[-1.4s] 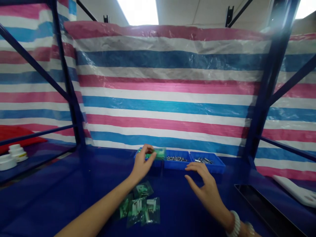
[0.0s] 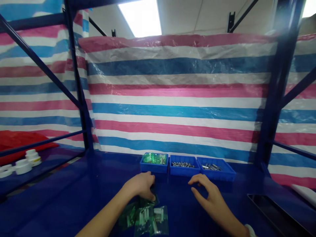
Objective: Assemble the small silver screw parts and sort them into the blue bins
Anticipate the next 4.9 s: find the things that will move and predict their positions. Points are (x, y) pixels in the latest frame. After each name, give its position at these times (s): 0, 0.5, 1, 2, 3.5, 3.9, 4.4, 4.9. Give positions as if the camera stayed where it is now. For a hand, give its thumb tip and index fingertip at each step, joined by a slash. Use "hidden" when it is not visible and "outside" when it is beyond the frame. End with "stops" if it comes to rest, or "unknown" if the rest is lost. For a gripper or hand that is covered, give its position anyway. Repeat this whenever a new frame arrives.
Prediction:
small green plastic bag of parts: (151, 199) (181, 196) (188, 185) (162, 149) hidden hidden hidden hidden
small green plastic bag of parts: (159, 220) (159, 220) (159, 220) (159, 220) (181, 197) (185, 188) (188, 185) (163, 139)
left hand: (153, 196)/(153, 185) (183, 190)/(183, 180) (182, 187)/(182, 188) (163, 143)/(162, 142) (181, 191)/(183, 185) (183, 186)/(179, 182) (183, 188)/(182, 182) (162, 141)/(162, 140)
right hand: (195, 187)/(190, 184) (185, 197)/(185, 194) (195, 188)/(193, 190) (198, 180)/(194, 175) (185, 202)/(184, 198) (189, 190)/(190, 192) (196, 188)/(194, 187) (198, 177)/(197, 173)

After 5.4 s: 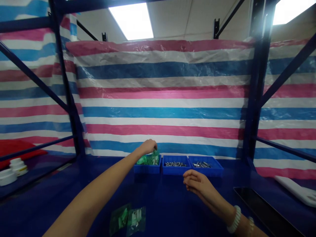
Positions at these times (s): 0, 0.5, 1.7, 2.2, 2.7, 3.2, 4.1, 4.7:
small green plastic bag of parts: (136, 220) (136, 220) (175, 185) (174, 194) (169, 191) (144, 152) (148, 159) (146, 159)
left hand: (159, 149)/(159, 146) (161, 153)/(161, 150) (174, 190)/(170, 181) (165, 190)/(170, 195) (170, 184)/(170, 177) (148, 145)/(148, 143) (150, 152)/(150, 150) (148, 152)/(148, 149)
right hand: (184, 180)/(184, 177) (182, 184)/(183, 181) (176, 192)/(179, 192) (188, 191)/(186, 199) (175, 196)/(175, 192) (179, 187)/(178, 184) (178, 188)/(178, 186) (177, 191)/(177, 188)

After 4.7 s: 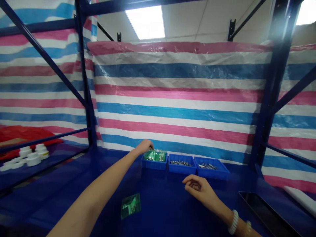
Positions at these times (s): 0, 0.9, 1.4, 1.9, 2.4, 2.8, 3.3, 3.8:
small green plastic bag of parts: (131, 205) (142, 203) (181, 180) (176, 179) (181, 189) (154, 151) (151, 149) (152, 153)
left hand: (155, 148)/(155, 146) (140, 210)/(146, 196) (178, 177)/(174, 171) (175, 181)/(171, 175) (170, 192)/(176, 198) (152, 150)/(150, 147) (150, 145)/(150, 145) (146, 146)/(151, 145)
right hand: (184, 186)/(183, 184) (181, 188)/(180, 184) (184, 184)/(183, 186) (181, 183)/(183, 181) (195, 192)/(187, 190) (186, 183)/(185, 169) (183, 183)/(180, 177) (181, 184)/(178, 181)

